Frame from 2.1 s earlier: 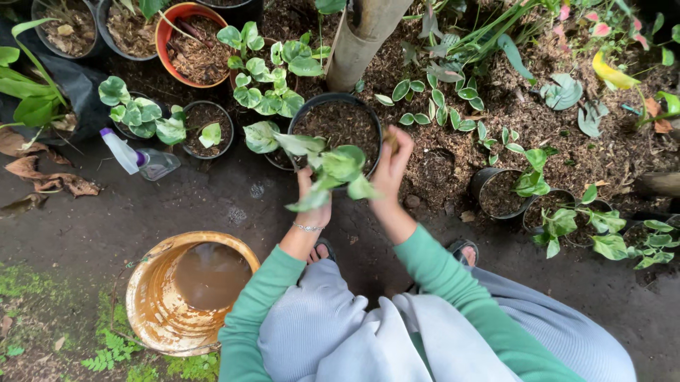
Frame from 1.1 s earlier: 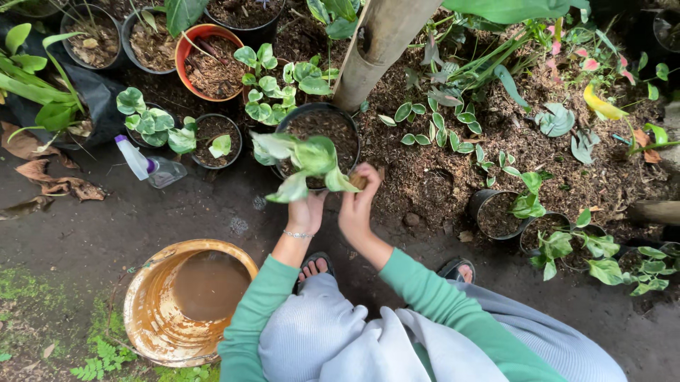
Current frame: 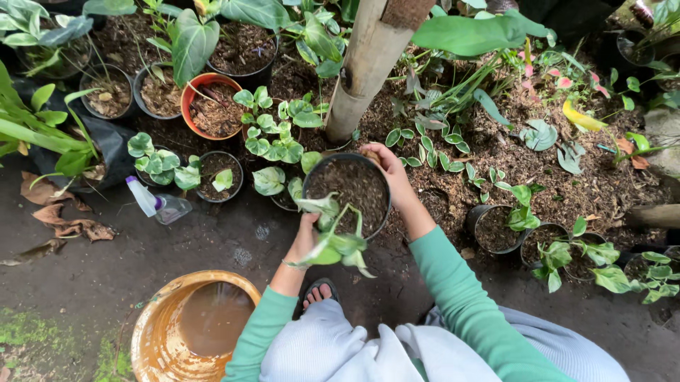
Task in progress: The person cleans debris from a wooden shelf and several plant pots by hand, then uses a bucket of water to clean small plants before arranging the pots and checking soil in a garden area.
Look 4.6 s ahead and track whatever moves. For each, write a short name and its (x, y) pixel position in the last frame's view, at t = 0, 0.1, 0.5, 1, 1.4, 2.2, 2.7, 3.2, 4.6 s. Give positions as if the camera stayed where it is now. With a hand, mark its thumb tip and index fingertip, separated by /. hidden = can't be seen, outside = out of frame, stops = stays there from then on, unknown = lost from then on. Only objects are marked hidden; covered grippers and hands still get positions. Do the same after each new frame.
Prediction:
black pot with variegated pothos cutting: (346, 196) (342, 198) (309, 174) (330, 178) (367, 174) (317, 185) (320, 186) (319, 180) (379, 236)
brown sponge: (373, 157) (363, 156) (344, 219) hidden hidden hidden (370, 190) (368, 204) hidden
left hand: (316, 210)/(331, 202) (306, 212)/(325, 202) (299, 205)/(311, 193) (340, 212)/(299, 204) (304, 202)/(302, 186) (299, 203)/(317, 191) (307, 210)/(319, 194) (310, 207)/(319, 191) (353, 239)/(352, 208)
right hand: (362, 165)/(362, 153) (364, 158)/(361, 149) (354, 209)/(354, 183) (365, 186)/(365, 177) (409, 167)/(399, 168) (362, 195)/(363, 190) (364, 184)/(364, 177) (370, 202)/(375, 191) (378, 191)/(369, 193)

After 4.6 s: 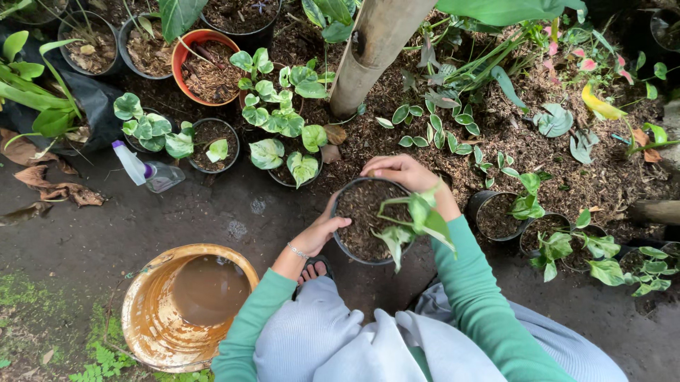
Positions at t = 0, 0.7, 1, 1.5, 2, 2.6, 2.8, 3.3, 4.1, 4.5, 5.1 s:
black pot with variegated pothos cutting: (373, 220) (354, 181) (342, 159) (371, 158) (363, 200) (369, 174) (377, 176) (380, 177) (381, 199) (383, 198) (392, 199)
brown sponge: hidden (405, 185) (372, 204) (403, 195) (411, 207) (377, 220) (366, 224) (369, 233) hidden hidden hidden
left hand: (346, 221)/(346, 190) (335, 199)/(319, 172) (340, 187)/(303, 170) (325, 194)/(314, 172) (336, 199)/(321, 178) (349, 190)/(326, 167) (362, 192)/(332, 172) (361, 196)/(324, 175) (354, 200)/(335, 181) (360, 203)/(341, 182) (364, 207)/(353, 185)
right hand: (376, 173)/(366, 175) (401, 164)/(394, 166) (379, 182)/(371, 162) (403, 171)/(392, 153) (401, 190)/(388, 177) (405, 179)/(388, 171) (377, 197)/(371, 187) (368, 218)/(359, 213) (406, 208)/(401, 197) (390, 211)/(379, 208) (431, 165)/(419, 163)

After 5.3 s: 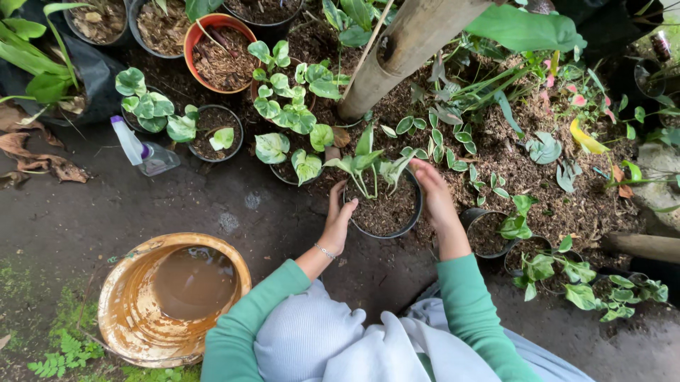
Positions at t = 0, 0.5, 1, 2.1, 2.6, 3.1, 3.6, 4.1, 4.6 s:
black pot with variegated pothos cutting: (384, 201) (374, 204) (374, 184) (360, 180) (357, 188) (351, 188) stops
small dark pot with three broad variegated leaves: (294, 158) (294, 158) (294, 158) (294, 158) (294, 158) (294, 158) (290, 170) (280, 170) (278, 165)
left hand: (355, 204)/(347, 184) (354, 205)/(342, 187) (331, 193)/(328, 200) (336, 207)/(328, 201) (331, 204)/(325, 205) (322, 203)/(319, 205) (287, 189)/(293, 193) (277, 194)/(285, 195) (296, 205)/(296, 209)
right hand: (421, 174)/(410, 166) (405, 202)/(400, 197) (402, 195)/(395, 191) (387, 189)/(390, 175) (384, 196)/(385, 182) (376, 200)/(378, 187) (381, 199)/(384, 187) (390, 192)/(389, 182) (430, 173)/(427, 168)

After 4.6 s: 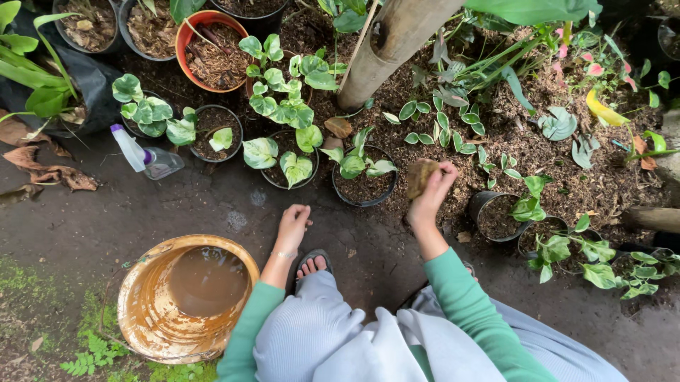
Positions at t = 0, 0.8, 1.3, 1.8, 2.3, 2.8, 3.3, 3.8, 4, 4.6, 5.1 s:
black pot with variegated pothos cutting: (364, 176) (364, 176) (364, 176) (364, 176) (364, 176) (364, 176) (364, 176) (364, 176) (364, 176) (347, 210) (373, 198)
brown sponge: (420, 177) (277, 239) (200, 272) (211, 270) (211, 270) (211, 270) hidden hidden hidden hidden hidden
left hand: (305, 205)/(305, 209) (199, 273)/(192, 271) (187, 263)/(177, 269) (201, 265)/(198, 272) (204, 257)/(200, 257) (167, 243)/(149, 225) (283, 232)/(285, 221) (394, 311)/(399, 298) (388, 299)/(385, 291) (323, 225)/(320, 222) (348, 210)/(346, 205)
right hand: (438, 172)/(436, 166) (251, 248)/(238, 237) (314, 210)/(306, 203) (374, 241)/(366, 237) (406, 201)/(408, 188) (398, 203)/(395, 190) (422, 236)/(422, 221) (469, 321)/(459, 323) (463, 302)/(450, 302) (488, 255)/(485, 247) (489, 266)/(489, 260)

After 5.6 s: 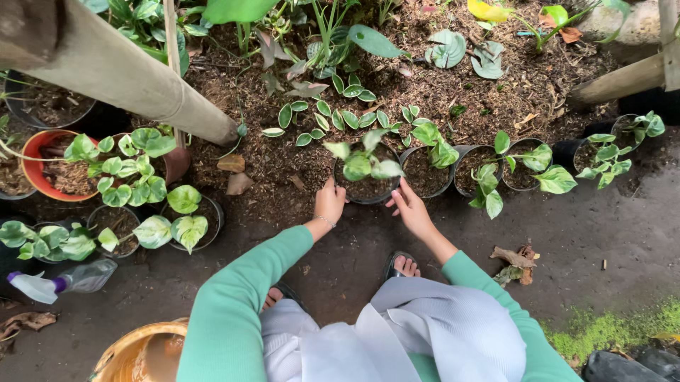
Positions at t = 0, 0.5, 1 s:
black pot with variegated pothos cutting: (368, 173) (368, 160) (334, 145)
left hand: (341, 186)/(336, 174) (341, 182)/(328, 166) (190, 222)/(196, 226)
right hand: (394, 193)/(399, 175) (393, 189)/(404, 165) (300, 208)/(314, 207)

